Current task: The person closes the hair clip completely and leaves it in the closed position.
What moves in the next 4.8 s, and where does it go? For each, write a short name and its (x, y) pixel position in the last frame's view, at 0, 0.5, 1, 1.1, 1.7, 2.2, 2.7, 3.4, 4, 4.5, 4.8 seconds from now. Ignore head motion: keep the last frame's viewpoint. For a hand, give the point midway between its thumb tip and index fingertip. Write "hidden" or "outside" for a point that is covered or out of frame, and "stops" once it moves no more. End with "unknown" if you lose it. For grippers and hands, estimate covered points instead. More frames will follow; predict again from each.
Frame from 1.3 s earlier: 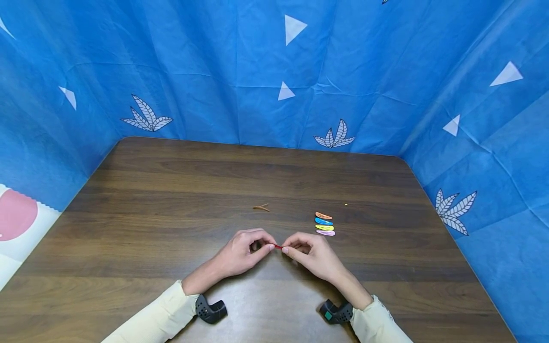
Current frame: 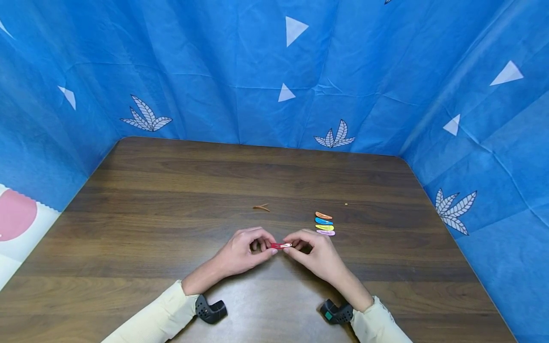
red snap hair clip: (280, 246) (280, 246) (298, 243) (301, 242) (320, 240) (326, 238) stops
right hand: (284, 249) (285, 250) (302, 247) (305, 246) (326, 241) (331, 242) (331, 241) (318, 234) (290, 222) (273, 218) (269, 214)

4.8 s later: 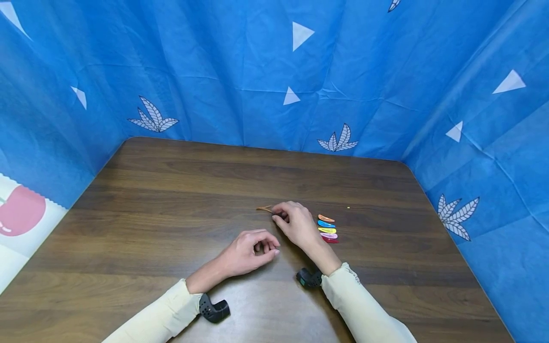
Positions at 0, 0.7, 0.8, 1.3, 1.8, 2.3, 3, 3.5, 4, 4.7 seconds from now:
orange snap hair clip: (265, 209) (264, 210) (264, 210) (265, 213) (270, 217) (279, 226) (290, 242) (283, 246) stops
right hand: (272, 216) (267, 214) (267, 214) (269, 215) (275, 220) (285, 230) (298, 247) (290, 252) (286, 248) (286, 252)

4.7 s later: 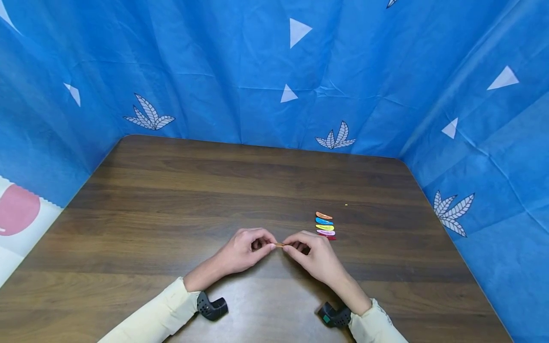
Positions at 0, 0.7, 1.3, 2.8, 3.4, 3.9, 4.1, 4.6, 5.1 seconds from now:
orange snap hair clip: (280, 245) (280, 246) (281, 248) (281, 245) (283, 247) (282, 247) (282, 246) (293, 247) (309, 244)
right hand: (282, 250) (283, 251) (282, 254) (284, 250) (285, 251) (286, 251) (287, 251) (297, 249) (314, 248)

